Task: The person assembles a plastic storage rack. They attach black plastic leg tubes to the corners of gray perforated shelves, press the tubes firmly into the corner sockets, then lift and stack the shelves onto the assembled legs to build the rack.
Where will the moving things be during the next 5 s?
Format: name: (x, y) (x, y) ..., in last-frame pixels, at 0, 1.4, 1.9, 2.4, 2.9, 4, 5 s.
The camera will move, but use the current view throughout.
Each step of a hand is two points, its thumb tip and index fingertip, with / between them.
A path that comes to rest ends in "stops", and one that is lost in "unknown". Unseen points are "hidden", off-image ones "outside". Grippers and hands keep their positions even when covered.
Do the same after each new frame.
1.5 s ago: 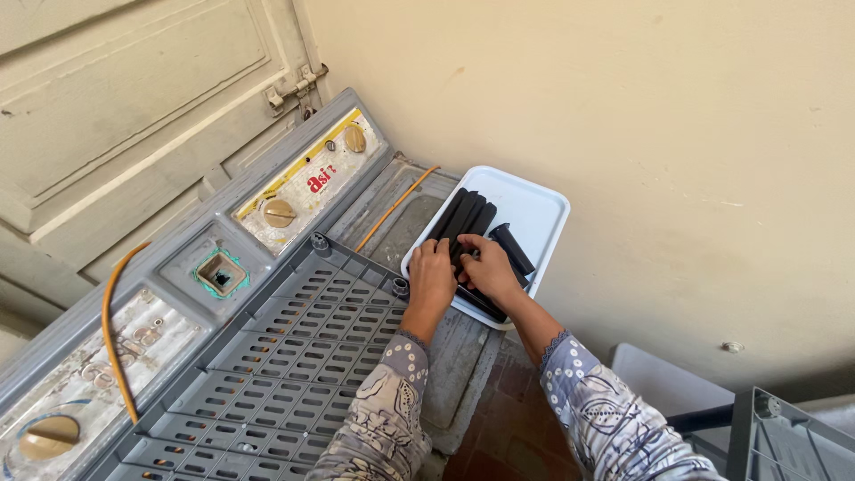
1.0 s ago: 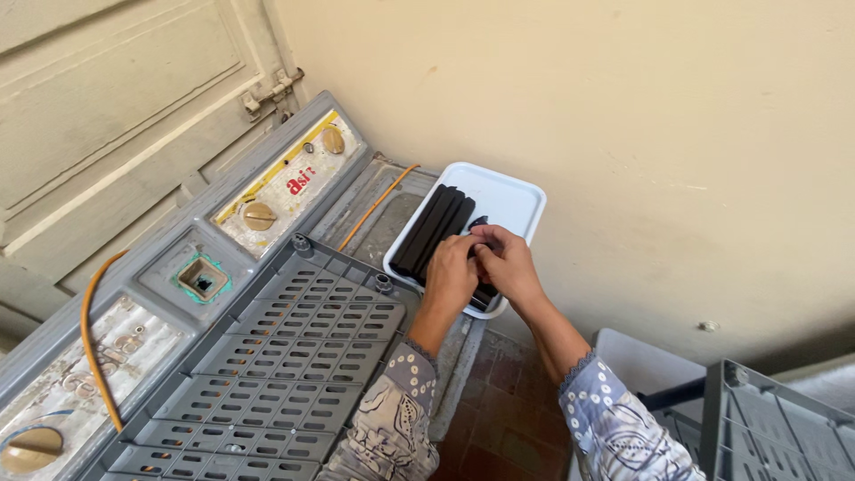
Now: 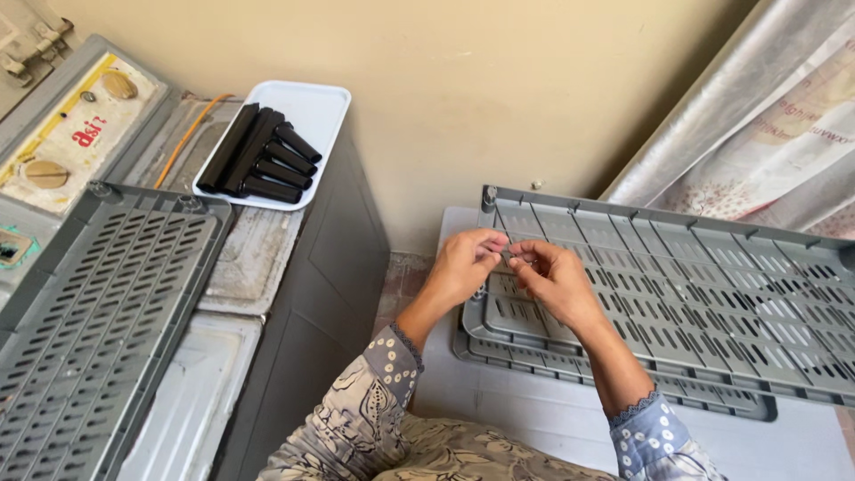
gray perforated shelf: (675, 297) (674, 290) (669, 291) (638, 266) (630, 263) (619, 260) (621, 266)
left hand: (495, 256)/(501, 241) (464, 299)/(466, 281) (477, 307)/(471, 283) (467, 304)/(462, 294) (466, 308)/(453, 295) (458, 310)/(451, 299) (469, 311)/(462, 306)
right hand: (514, 264)/(509, 254) (480, 344)/(464, 321) (480, 348)/(457, 326) (427, 300)/(455, 291) (427, 325)/(462, 303) (433, 349)/(460, 319) (437, 361)/(468, 333)

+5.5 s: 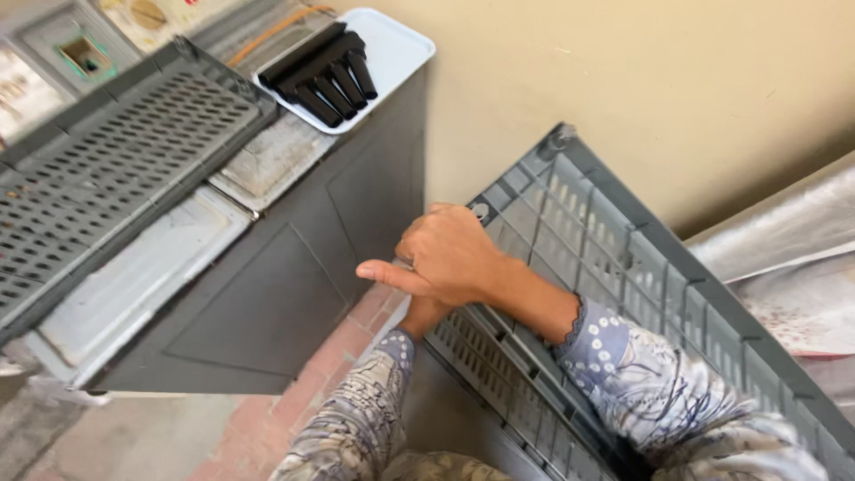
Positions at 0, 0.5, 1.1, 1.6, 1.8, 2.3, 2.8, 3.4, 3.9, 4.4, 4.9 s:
gray perforated shelf: (641, 297) (655, 360) (660, 380) (678, 401) (678, 401) (678, 401) (671, 398) (678, 409) (667, 406) (649, 380) (699, 382)
gray perforated shelf: (501, 385) (546, 424) stops
left hand: (434, 268)/(448, 276) (377, 290)/(405, 284) (457, 263)/(468, 246) (632, 425)/(647, 410) outside outside outside outside outside (605, 419)/(583, 362) (642, 438)/(613, 366)
right hand: (382, 280)/(439, 280) (389, 325)/(435, 319) (476, 326)/(477, 312) outside/(732, 472) outside outside outside outside outside outside outside

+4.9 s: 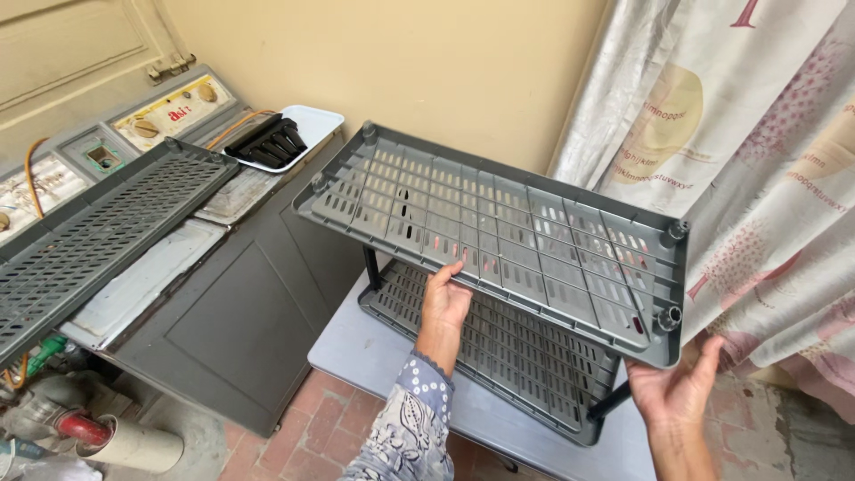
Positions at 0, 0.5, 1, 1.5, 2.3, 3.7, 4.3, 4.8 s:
gray perforated shelf: (494, 234) (417, 219) (325, 196) (215, 184) (77, 210) (78, 209) (59, 208) (59, 208)
left hand: (460, 266)/(438, 236) (398, 275)/(384, 247) (262, 252)/(258, 231) (210, 241)/(178, 228) (104, 252)/(69, 248) (136, 254)/(161, 249) (144, 247)/(168, 246) (179, 244)/(193, 248)
right hand: (717, 335)/(660, 310) (488, 286)/(479, 272) (415, 229)/(407, 225) (318, 173)/(302, 181) (177, 190)/(180, 201) (191, 198)/(196, 206) (199, 201)/(204, 205) (215, 211)/(220, 211)

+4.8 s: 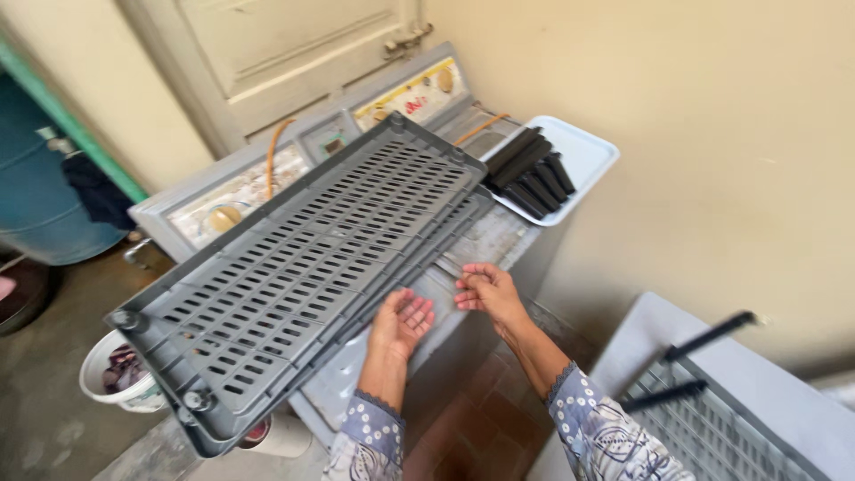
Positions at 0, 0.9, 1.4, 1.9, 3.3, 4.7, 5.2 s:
gray perforated shelf: (715, 434) (715, 434) (715, 434) (715, 434) (715, 434) (715, 434) outside
long black leg tube: (664, 395) (664, 395) (664, 395) (657, 404) (652, 402) (662, 390) (758, 353)
left hand: (401, 291)/(410, 293) (663, 471)/(668, 468) (615, 451)/(615, 441) (595, 470)/(602, 454) (605, 466)/(621, 445) (595, 414)/(589, 414) (593, 408)/(588, 409)
right hand: (466, 275)/(463, 269) (681, 474)/(666, 470) (690, 438)/(689, 426) (651, 410)/(667, 394) (634, 390)/(635, 398) (640, 379)/(640, 389) (725, 341)/(721, 351)

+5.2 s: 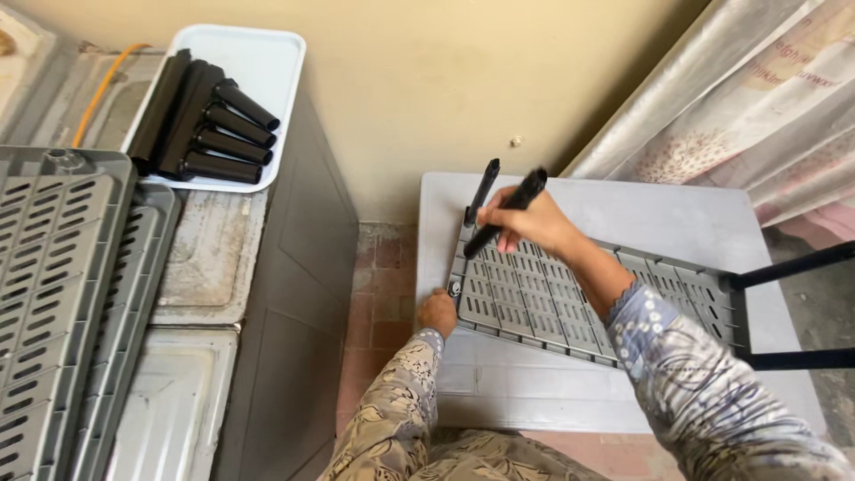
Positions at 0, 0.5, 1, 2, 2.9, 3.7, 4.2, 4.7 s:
gray perforated shelf: (594, 301) (629, 293) (629, 293) (629, 293) (629, 293) (615, 294) (594, 277) (578, 255)
long black leg tube: (505, 212) (509, 228) (386, 168) (231, 44) (232, 65) stops
long black leg tube: (482, 190) (482, 190) (482, 190) (482, 190) (482, 190) (478, 194) (458, 194) (437, 213)
left hand: (440, 295)/(438, 297) (488, 287)/(467, 265) (415, 190)/(410, 184) (294, 121)/(289, 109) (384, 156)/(386, 144) (464, 269)/(464, 252) (450, 284)/(440, 262) (440, 267)/(415, 234)
right hand: (478, 213)/(482, 221) (485, 217)/(493, 230) (403, 182)/(403, 171) (274, 77)/(268, 43) (384, 157)/(383, 150) (478, 216)/(485, 186) (443, 197)/(449, 198) (420, 221)/(428, 224)

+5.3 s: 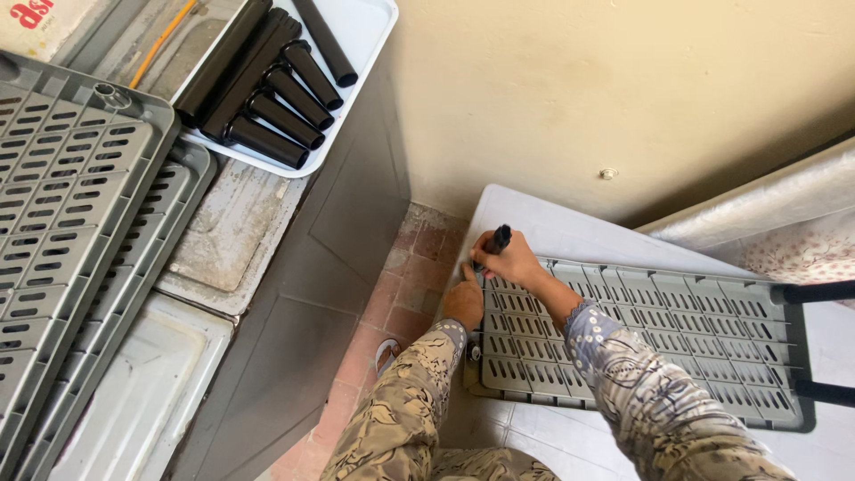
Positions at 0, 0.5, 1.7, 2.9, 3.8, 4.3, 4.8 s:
long black leg tube: (492, 249) (492, 246) (450, 142) (355, 30) (345, 35) stops
left hand: (473, 294)/(459, 261) (471, 296)/(457, 264) (472, 216)/(460, 206) (377, 118)/(367, 98) (438, 177)/(427, 151) (556, 313)/(554, 284) (613, 424)/(618, 407)
right hand: (473, 252)/(478, 256) (472, 248)/(476, 252) (444, 199)/(457, 180) (353, 50)/(383, 41) (430, 143)/(429, 147) (558, 294)/(547, 294) (647, 420)/(636, 414)

